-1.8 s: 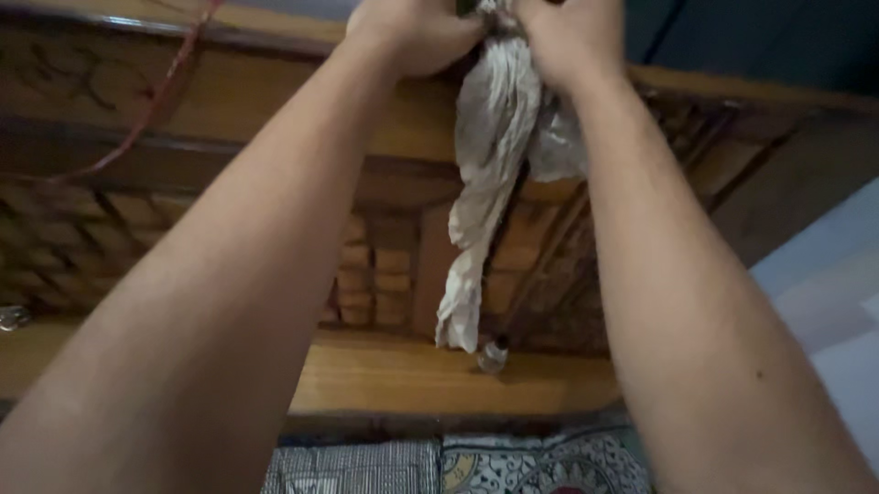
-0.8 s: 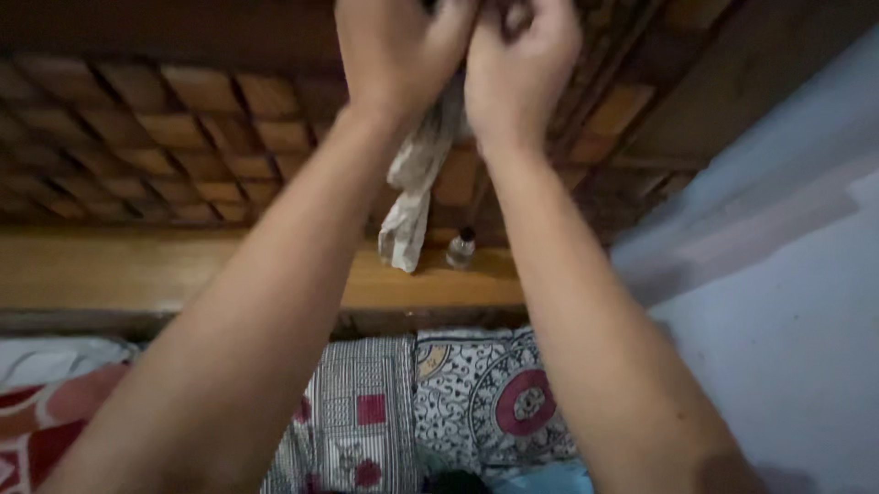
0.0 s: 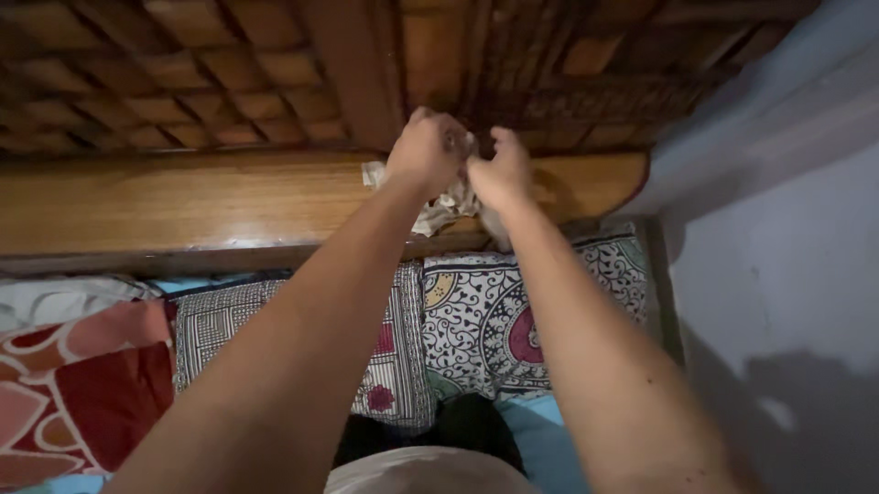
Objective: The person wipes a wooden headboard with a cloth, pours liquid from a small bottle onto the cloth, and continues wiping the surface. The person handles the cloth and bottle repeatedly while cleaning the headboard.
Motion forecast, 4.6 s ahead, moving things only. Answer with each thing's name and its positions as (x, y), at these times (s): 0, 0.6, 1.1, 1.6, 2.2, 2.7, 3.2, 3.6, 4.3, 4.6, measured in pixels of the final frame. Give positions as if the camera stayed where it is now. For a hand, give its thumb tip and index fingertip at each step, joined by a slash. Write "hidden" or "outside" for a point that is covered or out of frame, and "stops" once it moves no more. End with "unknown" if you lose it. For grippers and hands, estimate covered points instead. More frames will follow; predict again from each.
off-white cloth rag: (446, 206) (440, 211) (417, 113) outside hidden hidden outside outside outside outside
left hand: (462, 155)/(462, 142) (455, 155)/(451, 146) outside unknown
right hand: (472, 156)/(495, 123) (459, 169)/(464, 133) outside unknown

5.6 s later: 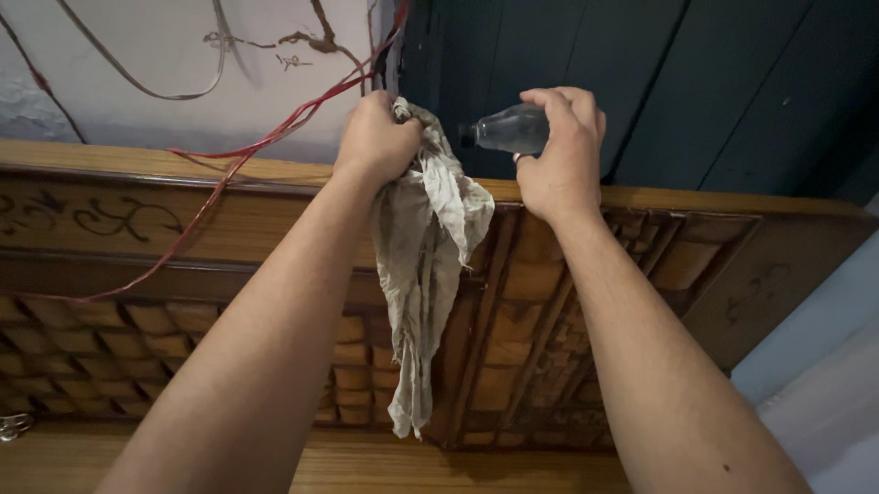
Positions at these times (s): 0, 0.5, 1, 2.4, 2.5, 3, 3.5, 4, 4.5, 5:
small clear bottle with black cap: (512, 130) (515, 129) (529, 126) (524, 124) (523, 129) (527, 120) (521, 122) (521, 127) (540, 107) (541, 105)
right hand: (519, 160)/(521, 103) (522, 161)/(528, 102) (534, 154)/(542, 96) (529, 157)/(542, 97) (535, 155)/(535, 102) (520, 151)/(544, 93) (519, 155)/(537, 97) (521, 155)/(535, 101) (499, 122)/(555, 114) (507, 118)/(551, 118)

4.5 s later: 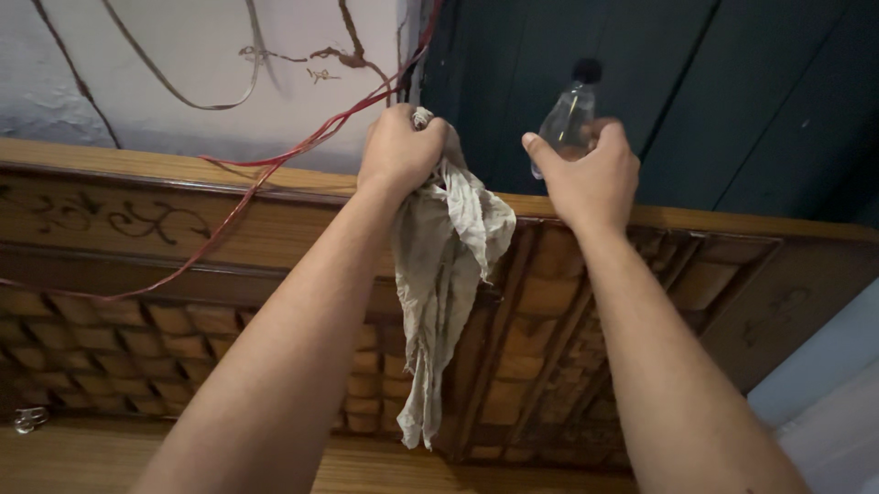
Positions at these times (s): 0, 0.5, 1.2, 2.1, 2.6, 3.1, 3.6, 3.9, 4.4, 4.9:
off-white cloth rag: (442, 261) (443, 261) (442, 258) (440, 261) (440, 262) (441, 264) (440, 265) (439, 266) (446, 268) (508, 396)
small clear bottle with black cap: (567, 123) (568, 122) (538, 129) (532, 146) (532, 147) (534, 132) (581, 124) (631, 142) (624, 227) (600, 321)
left hand: (434, 122)/(424, 125) (436, 121)/(423, 124) (433, 112)/(419, 116) (434, 130)/(422, 125) (433, 131)/(422, 127) (432, 129)/(422, 127) (437, 127)/(425, 123) (439, 129)/(428, 123) (455, 135)/(447, 117) (544, 298)/(542, 277)
right hand: (526, 137)/(582, 131) (534, 134)/(578, 134) (505, 158)/(546, 108) (531, 177)/(545, 126) (533, 180)/(545, 129) (506, 160)/(553, 131) (559, 129)/(579, 132) (597, 154)/(635, 140) (581, 235)/(627, 212) (567, 324)/(601, 316)

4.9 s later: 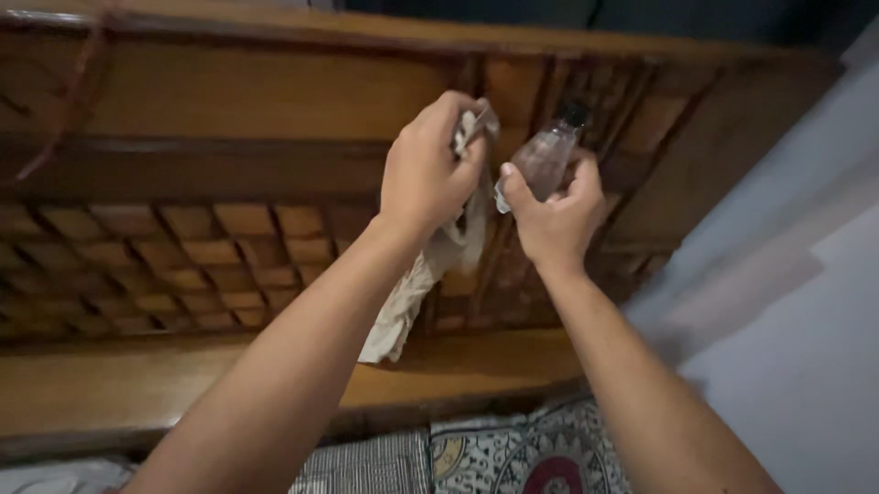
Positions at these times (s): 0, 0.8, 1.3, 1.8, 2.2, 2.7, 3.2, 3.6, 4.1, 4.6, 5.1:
off-white cloth rag: (442, 250) (464, 371) (465, 388) (456, 384) (453, 375) (480, 326) (474, 233) (560, 223) (461, 199) (379, 214) (461, 247)
small clear bottle with black cap: (543, 161) (523, 305) (523, 349) (523, 361) (530, 357) (526, 365) (520, 373) stops
left hand: (479, 136)/(476, 110) (486, 303)/(484, 290) (485, 337)/(481, 326) (463, 339)/(459, 333) (457, 332)/(459, 331) (500, 245)/(501, 237) (502, 38)/(498, 35) outside outside outside outside
right hand: (508, 170)/(544, 158) (503, 310)/(534, 292) (511, 354)/(529, 337) (509, 362)/(523, 357) (510, 360)/(542, 342) (510, 266)/(494, 254) (502, 103)/(505, 64) (539, 23)/(542, 10) (342, 48)/(350, 23) (406, 52)/(404, 32) (431, 57)/(436, 29)

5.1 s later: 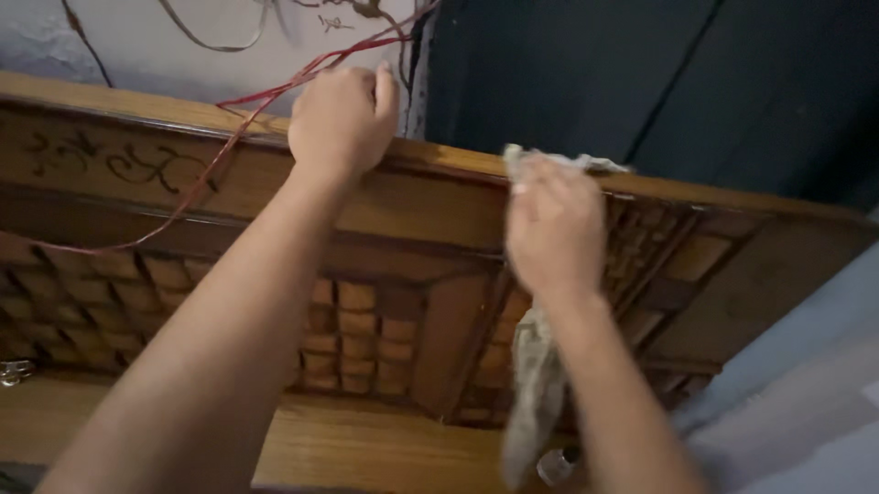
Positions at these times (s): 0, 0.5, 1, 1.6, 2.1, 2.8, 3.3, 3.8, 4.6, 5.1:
off-white cloth rag: (533, 329) (473, 285) (647, 317) (500, 317) (540, 305) (656, 331) (678, 321) (701, 300) (653, 336) (633, 315)
left hand: (384, 68)/(374, 102) (381, 70)/(375, 111) (386, 67)/(379, 107) (387, 75)/(376, 112) (568, 112)/(535, 136) (611, 121)/(554, 174) (599, 121)/(550, 177) (595, 124)/(545, 187) (594, 120)/(544, 180) (591, 119)/(543, 178)
right hand: (524, 180)/(526, 159) (510, 177)/(509, 167) (705, 195)/(694, 194) (493, 168)/(488, 157) (633, 185)/(623, 182) (675, 206)/(662, 187) (808, 216)/(797, 199) (737, 222)/(734, 203) (696, 224)/(692, 212) (698, 219)/(691, 205)

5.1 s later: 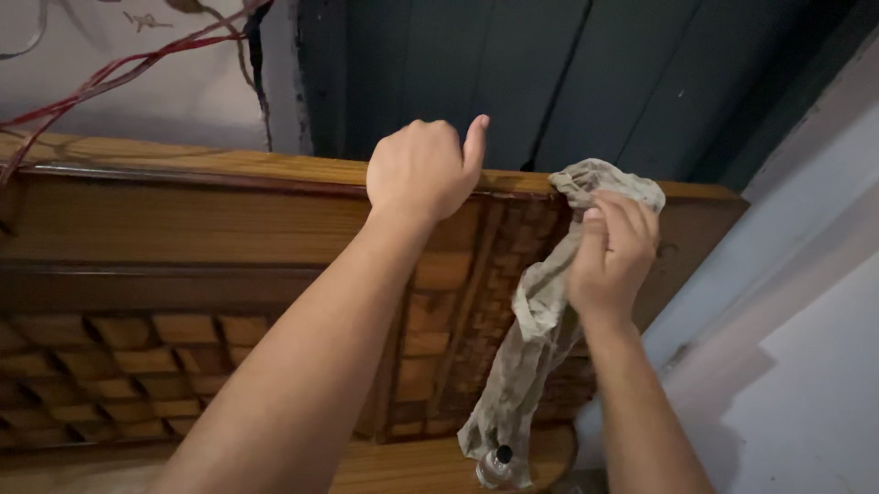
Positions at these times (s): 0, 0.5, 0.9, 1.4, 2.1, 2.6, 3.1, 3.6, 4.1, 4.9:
off-white cloth rag: (540, 316) (487, 319) (479, 330) (448, 323) (471, 328) (487, 318) (471, 335) (508, 326) (494, 329) (499, 336)
left hand: (482, 120)/(442, 182) (487, 117)/(446, 173) (478, 97)/(462, 163) (487, 104)/(466, 165) (495, 131)/(464, 174) (484, 138)/(458, 175) (477, 140)/(456, 174) (475, 140)/(455, 177) (472, 144)/(450, 170) (469, 137)/(449, 163)
right hand: (590, 216)/(584, 202) (493, 229)/(486, 208) (474, 223)/(471, 211) (466, 230)/(468, 205) (477, 225)/(483, 191) (546, 209)/(542, 194) (481, 196)/(482, 190) (580, 191)/(565, 189) (546, 210)/(533, 200) (507, 211)/(494, 196)

